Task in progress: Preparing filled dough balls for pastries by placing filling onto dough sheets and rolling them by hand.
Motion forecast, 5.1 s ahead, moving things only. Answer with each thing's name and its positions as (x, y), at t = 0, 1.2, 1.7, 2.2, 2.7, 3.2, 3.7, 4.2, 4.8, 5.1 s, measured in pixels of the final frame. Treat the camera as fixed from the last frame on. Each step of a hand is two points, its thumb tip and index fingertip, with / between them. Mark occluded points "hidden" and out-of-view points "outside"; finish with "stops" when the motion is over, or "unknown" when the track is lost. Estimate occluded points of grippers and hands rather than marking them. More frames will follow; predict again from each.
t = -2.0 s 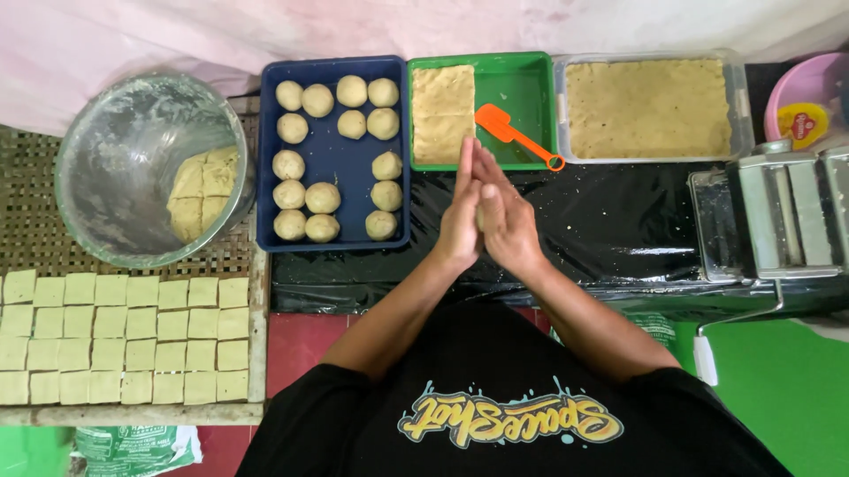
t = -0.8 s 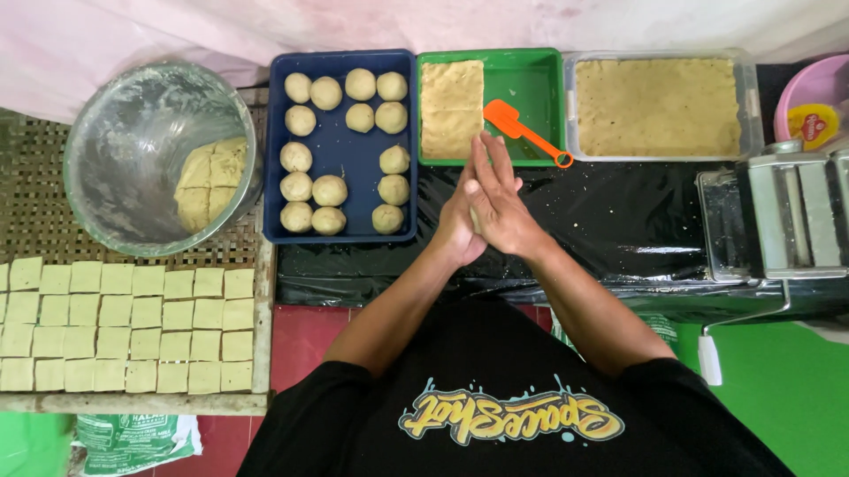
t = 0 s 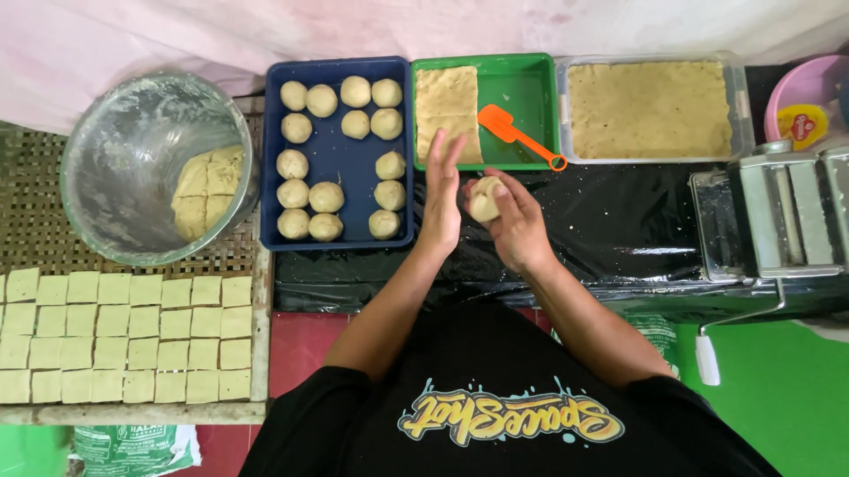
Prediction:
round dough ball: (484, 200) (483, 198) (491, 188) (512, 189) hidden hidden hidden hidden (461, 210) (459, 209)
left hand: (449, 170)/(440, 132) (484, 191)/(480, 174) (496, 198)/(486, 163) (459, 183)/(465, 145) (475, 183)/(484, 170) (489, 188)/(480, 154) (463, 169)/(489, 166) (463, 178)/(454, 144) (453, 174)/(455, 150) (444, 176)/(445, 142)
right hand: (498, 188)/(488, 170) (493, 203)/(489, 179) (503, 176)/(494, 164) (488, 176)/(496, 170) (464, 206)/(467, 157) (515, 163)/(494, 144) (468, 207)/(460, 171) (482, 181)/(476, 161) (477, 196)/(464, 149) (465, 181)/(454, 162)

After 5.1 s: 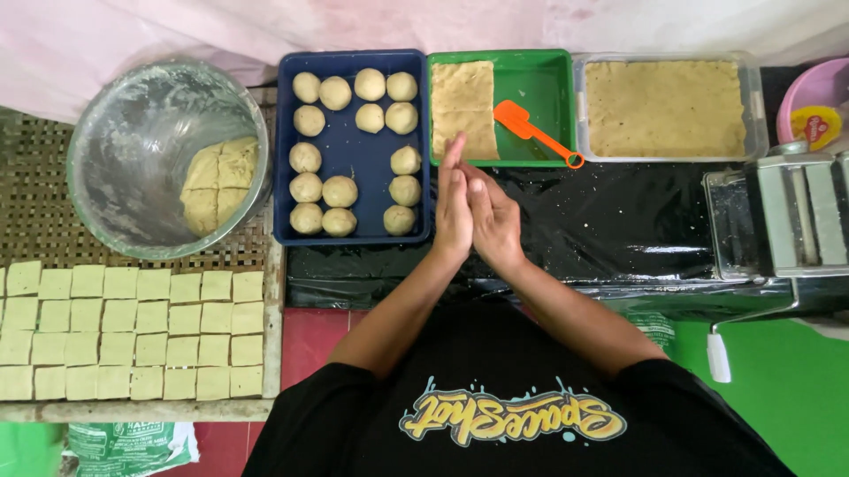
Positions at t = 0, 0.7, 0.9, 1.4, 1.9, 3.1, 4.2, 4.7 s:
left hand: (456, 171)/(457, 137) (451, 170)/(468, 161) (463, 174)/(480, 165) (466, 181)/(480, 175) (462, 165)/(486, 166) (470, 167)/(493, 166) (479, 159)/(496, 152) (487, 175)/(479, 133)
right hand: (478, 176)/(467, 157) (482, 201)/(475, 172) (467, 213)/(471, 182) (469, 208)/(469, 192) (471, 210)/(462, 194) (500, 193)/(493, 162) (486, 200)/(483, 151) (505, 164)/(498, 156)

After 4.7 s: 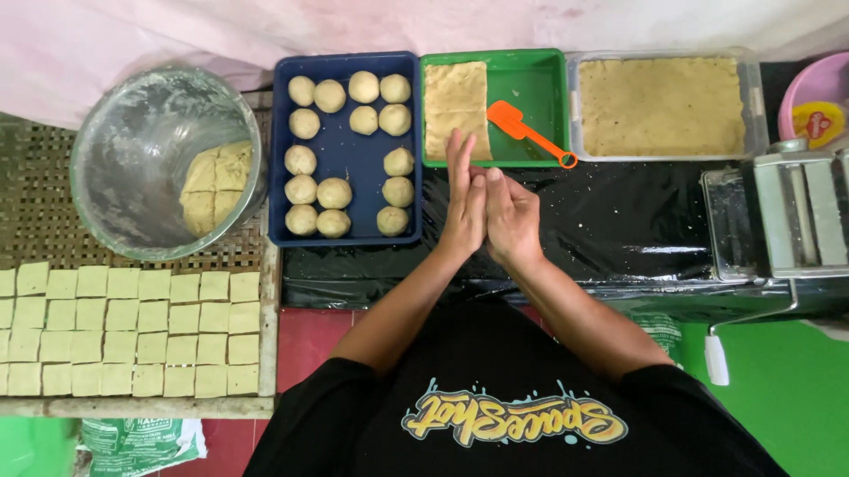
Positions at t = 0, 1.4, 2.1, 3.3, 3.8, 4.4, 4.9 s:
left hand: (480, 176)/(471, 134) (463, 175)/(478, 162) (453, 176)/(466, 165) (474, 175)/(483, 159) (440, 177)/(462, 168) (479, 186)/(477, 154) (463, 177)/(483, 182)
right hand: (498, 165)/(491, 157) (472, 191)/(476, 150) (466, 193)/(466, 171) (518, 165)/(498, 154) (474, 193)/(467, 173) (490, 171)/(470, 165) (486, 207)/(473, 168)

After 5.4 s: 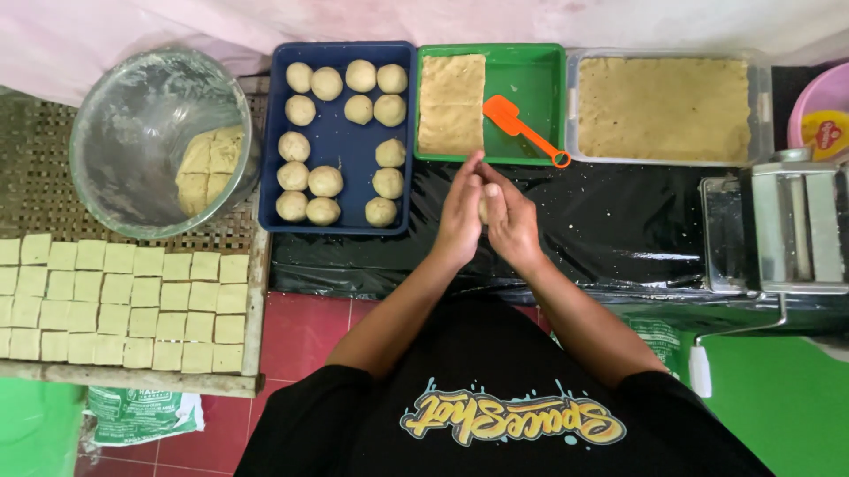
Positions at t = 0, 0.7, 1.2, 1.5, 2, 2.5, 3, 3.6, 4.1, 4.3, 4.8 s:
round dough ball: (484, 209) (462, 209) (449, 208) (442, 208) (357, 174) (361, 191) (352, 184) stops
orange plastic spatula: (523, 130) (523, 130) (523, 130) (523, 130) (523, 130) (523, 130) (523, 130) (528, 109) (462, 96) stops
left hand: (474, 180)/(478, 154) (502, 197)/(502, 167) (450, 197)/(456, 179) (418, 194)/(427, 177) (343, 236)/(348, 222) (348, 234)/(353, 221) (366, 228)/(375, 218) (447, 177)/(442, 150) (449, 170)/(440, 140) (453, 171)/(439, 143) (448, 163)/(438, 145)
right hand: (492, 187)/(482, 163) (506, 182)/(487, 193) (467, 206)/(455, 193) (430, 223)/(432, 196) (376, 192)/(364, 169) (380, 210)/(374, 179) (483, 154)/(478, 146) (551, 122)/(530, 112) (467, 106)/(464, 104) (465, 107)/(462, 104) (466, 110)/(466, 113)

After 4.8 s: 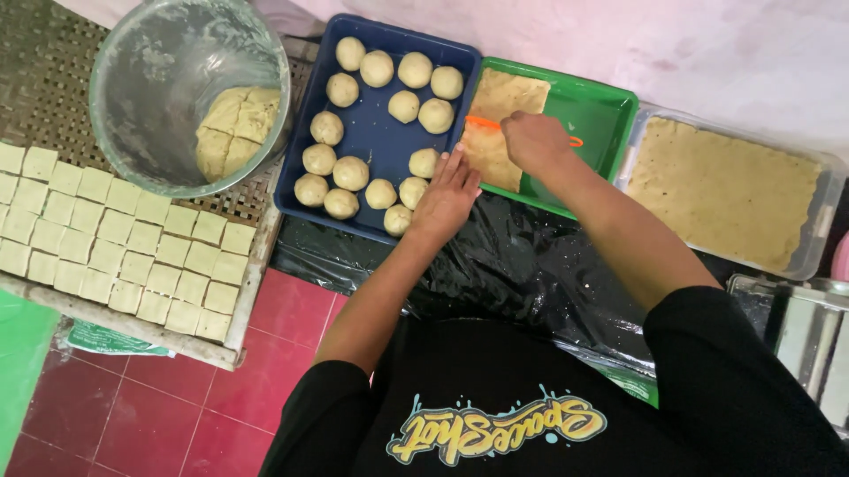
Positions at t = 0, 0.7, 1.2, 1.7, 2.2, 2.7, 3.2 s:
orange plastic spatula: (516, 131) (554, 139) (600, 166) (521, 150) (500, 137) (499, 155) (507, 151)
left hand: (482, 190)/(477, 170) (481, 183)/(475, 170) (484, 185)/(478, 163) (481, 185)/(473, 169) (481, 182)/(481, 181) (477, 191)/(483, 180) (475, 190)/(473, 190)
right hand: (515, 140)/(514, 143) (560, 145)/(563, 153) (592, 162)/(599, 164) (522, 155)/(532, 155) (483, 135)/(487, 129) (489, 151)/(491, 143) (516, 148)/(514, 147)

